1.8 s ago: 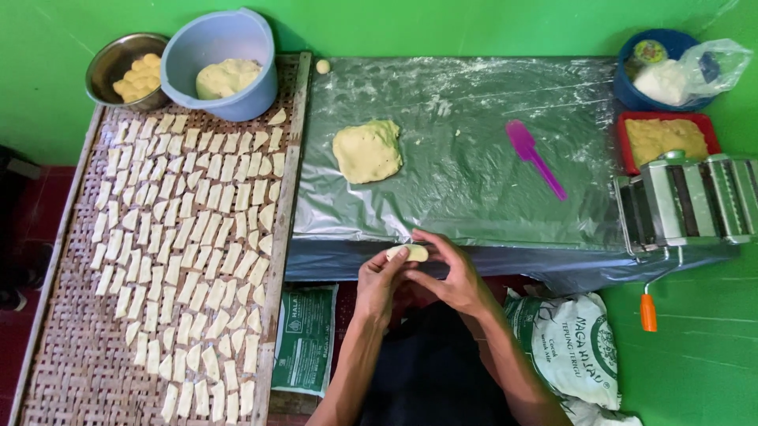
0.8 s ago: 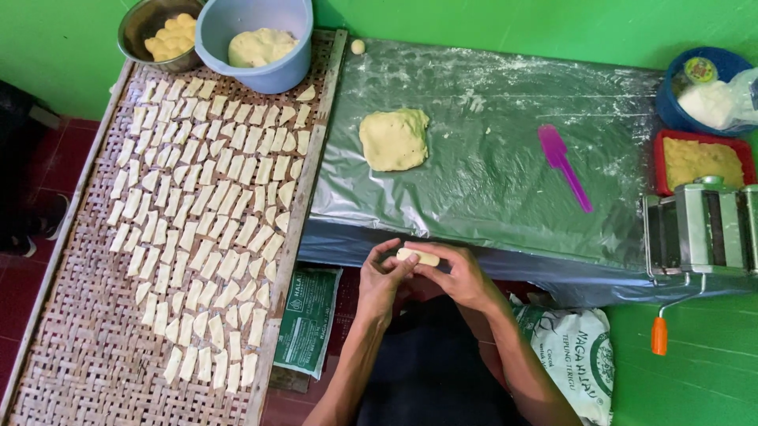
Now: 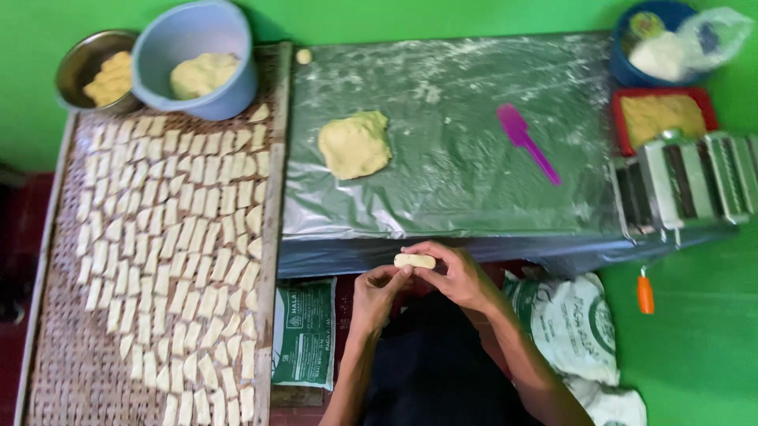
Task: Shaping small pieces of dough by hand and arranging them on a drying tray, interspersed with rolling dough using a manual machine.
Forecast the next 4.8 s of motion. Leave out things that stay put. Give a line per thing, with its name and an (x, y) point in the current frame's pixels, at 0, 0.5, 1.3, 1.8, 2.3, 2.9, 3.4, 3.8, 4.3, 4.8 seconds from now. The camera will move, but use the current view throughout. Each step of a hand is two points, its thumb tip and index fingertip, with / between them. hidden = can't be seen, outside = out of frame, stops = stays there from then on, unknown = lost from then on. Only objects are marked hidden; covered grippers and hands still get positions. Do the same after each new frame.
small piece of dough: (415, 262) (464, 239) (634, 167) (652, 127) (656, 120) (669, 109) (670, 99) (671, 102) (675, 108) (689, 109)
pasta machine crank with orange grip: (646, 292) (646, 292) (646, 292) (646, 292) (646, 292) (646, 292) (612, 247) (575, 255) (679, 249) (679, 248)
left hand: (412, 269)/(408, 275) (448, 240)/(444, 238) (611, 172)/(596, 173) (616, 158)/(602, 147) (641, 146)/(644, 111) (651, 130)/(659, 100) (650, 115)/(662, 96) (650, 119)/(661, 99) (654, 118)/(658, 105) (585, 140)/(584, 145)
right hand: (415, 271)/(405, 252) (463, 249)/(459, 232) (630, 175)/(628, 158) (652, 130)/(651, 122) (641, 127)/(639, 124) (686, 209)/(684, 206) (604, 244)/(604, 241) (563, 254)/(562, 264) (674, 244)/(671, 262) (669, 240)/(669, 249)

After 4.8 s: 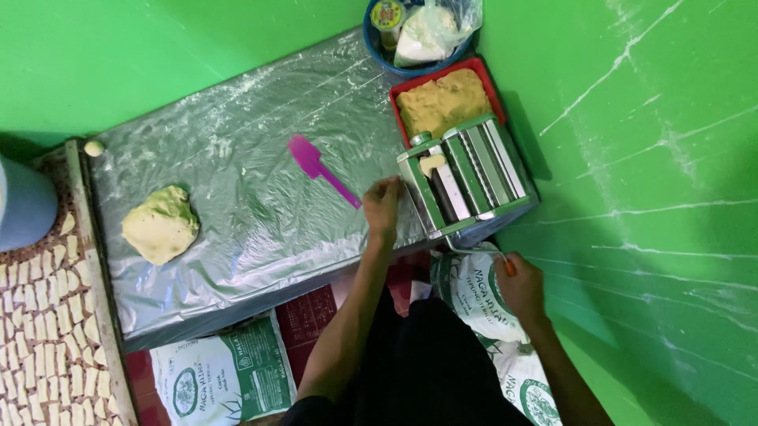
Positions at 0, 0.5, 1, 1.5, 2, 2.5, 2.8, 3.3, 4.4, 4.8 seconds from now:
small piece of dough: (432, 163) (432, 163) (432, 163) (445, 162) (403, 181) (399, 195) (397, 202) (397, 209) (394, 191) (401, 178)
pasta machine crank with orange grip: (508, 266) (445, 284) (480, 306) (508, 272) (434, 302) (528, 293) (497, 280) (431, 313) (438, 301) (545, 271)
left hand: (396, 180)/(400, 181) (432, 175)/(446, 174) (429, 174)/(440, 171) (428, 182)/(434, 178) (406, 180)/(407, 185) (398, 191)/(398, 196) (397, 196)/(397, 199) (391, 202)/(392, 203) (386, 199)/(393, 196) (384, 195)/(390, 193)
right hand: (498, 260)/(500, 268) (440, 283)/(445, 300) (462, 304)/(470, 322) (501, 263)/(503, 279) (416, 302)/(422, 318) (508, 286)/(523, 309) (487, 276)/(491, 291) (413, 320)/(424, 344) (422, 308)/(439, 328) (526, 264)/(543, 281)

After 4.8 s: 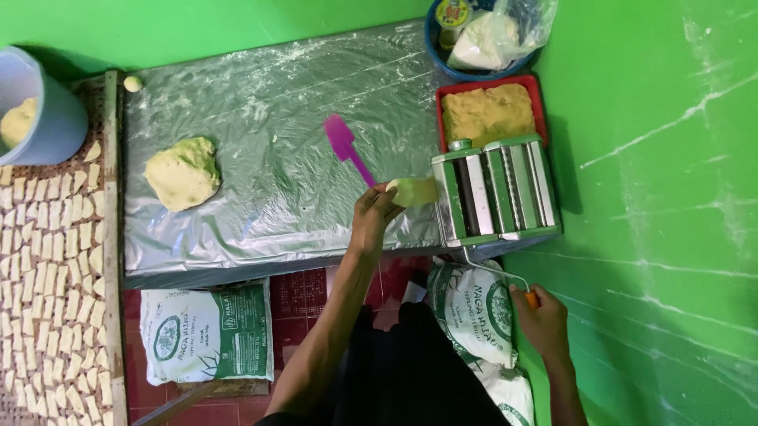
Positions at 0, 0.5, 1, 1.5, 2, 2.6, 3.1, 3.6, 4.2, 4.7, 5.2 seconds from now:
small piece of dough: (412, 192) (383, 201) (331, 234) (278, 220) (272, 209) (285, 214) (280, 213) (286, 214) (288, 208) (290, 205) (285, 202)
purple plastic spatula: (351, 151) (351, 151) (351, 151) (351, 151) (396, 175) (341, 197) (340, 197) (340, 199) (336, 195) (335, 185) (337, 184)
pasta machine crank with orange grip: (531, 298) (548, 312) stops
left hand: (391, 192)/(397, 191) (374, 197)/(380, 195) (280, 237)/(286, 236) (237, 246)/(241, 242) (287, 219)/(286, 204) (320, 198)/(306, 179) (315, 200)/(300, 177) (322, 200)/(306, 182) (303, 204)/(291, 186) (310, 205)/(296, 187) (303, 206)/(289, 186)
right hand: (514, 291)/(527, 312) (433, 235)/(394, 244) (378, 207)/(363, 213) (321, 171)/(321, 173) (386, 195)/(395, 177) (344, 219)/(349, 220) (340, 219)/(346, 220) (339, 219)/(346, 223) (337, 216)/(342, 218) stops

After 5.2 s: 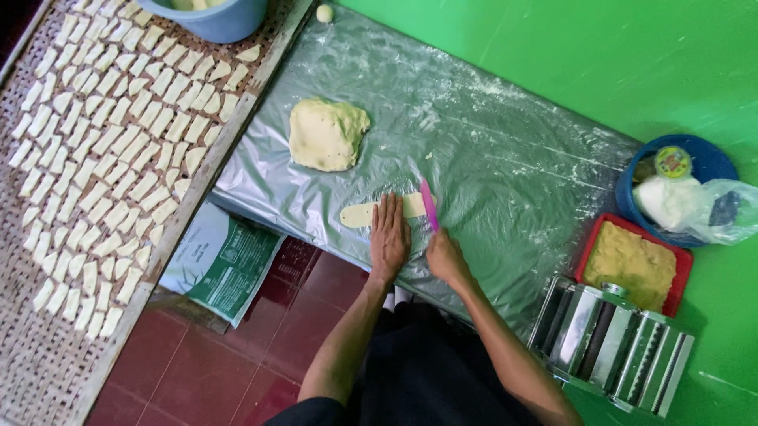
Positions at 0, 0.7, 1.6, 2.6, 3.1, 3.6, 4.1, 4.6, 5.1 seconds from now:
purple plastic spatula: (430, 209) (415, 216) (416, 210) (415, 214) (405, 219) (402, 216) (405, 216) (404, 204) (406, 203)
left hand: (403, 221)/(401, 197) (407, 221)/(402, 202) (392, 222)/(390, 198) (390, 223)/(386, 200) (392, 222)/(391, 200) (396, 225)/(395, 205) (400, 227)/(394, 207) (390, 228)/(386, 207) (378, 220)/(376, 200)
right hand: (432, 242)/(431, 244) (415, 244)/(419, 247) (418, 237)/(418, 242) (412, 244)/(412, 248) (407, 244)/(410, 252) (401, 245)/(404, 247) (405, 241)/(407, 247) (404, 227)/(407, 232) (403, 229)/(406, 237)

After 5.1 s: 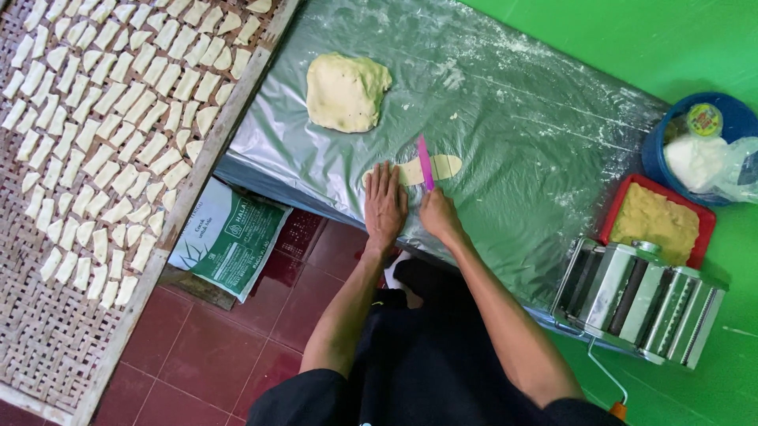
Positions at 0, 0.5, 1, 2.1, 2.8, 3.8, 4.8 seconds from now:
purple plastic spatula: (426, 169) (417, 188) (413, 186) (413, 178) (417, 177) (402, 174) (417, 194)
left hand: (399, 186)/(397, 165) (404, 187)/(402, 170) (407, 187)/(408, 171) (393, 185)/(387, 164) (394, 184)/(389, 162) (400, 186)/(398, 163) (391, 188)/(380, 171)
right hand: (424, 196)/(425, 204) (418, 215)/(419, 222) (414, 213)/(415, 216) (413, 207)/(415, 211) (417, 205)/(417, 213) (401, 199)/(401, 204) (419, 224)/(415, 230)

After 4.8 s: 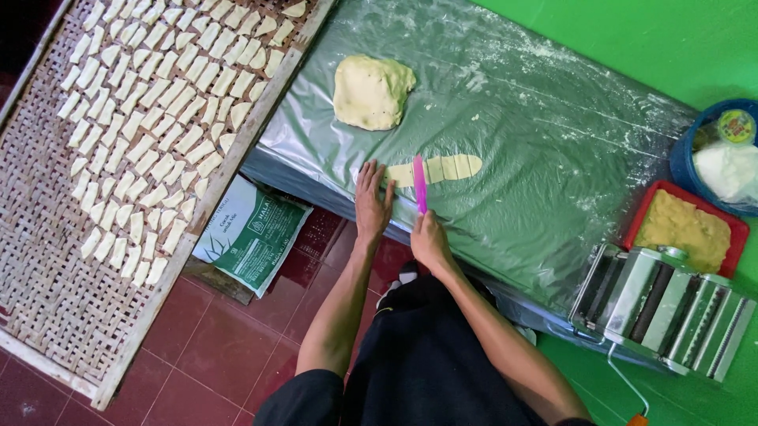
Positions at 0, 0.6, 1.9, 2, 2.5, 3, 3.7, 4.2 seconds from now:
purple plastic spatula: (420, 189) (415, 181) (402, 187) (402, 187) (400, 175) (402, 180) (414, 209) (523, 188)
right hand: (420, 218)/(416, 225) (412, 208)/(415, 212) (403, 217)/(404, 219) (400, 216)/(403, 218) (397, 201)/(401, 206) (399, 210)/(403, 211) (419, 235)/(423, 242) (517, 205)/(523, 208)

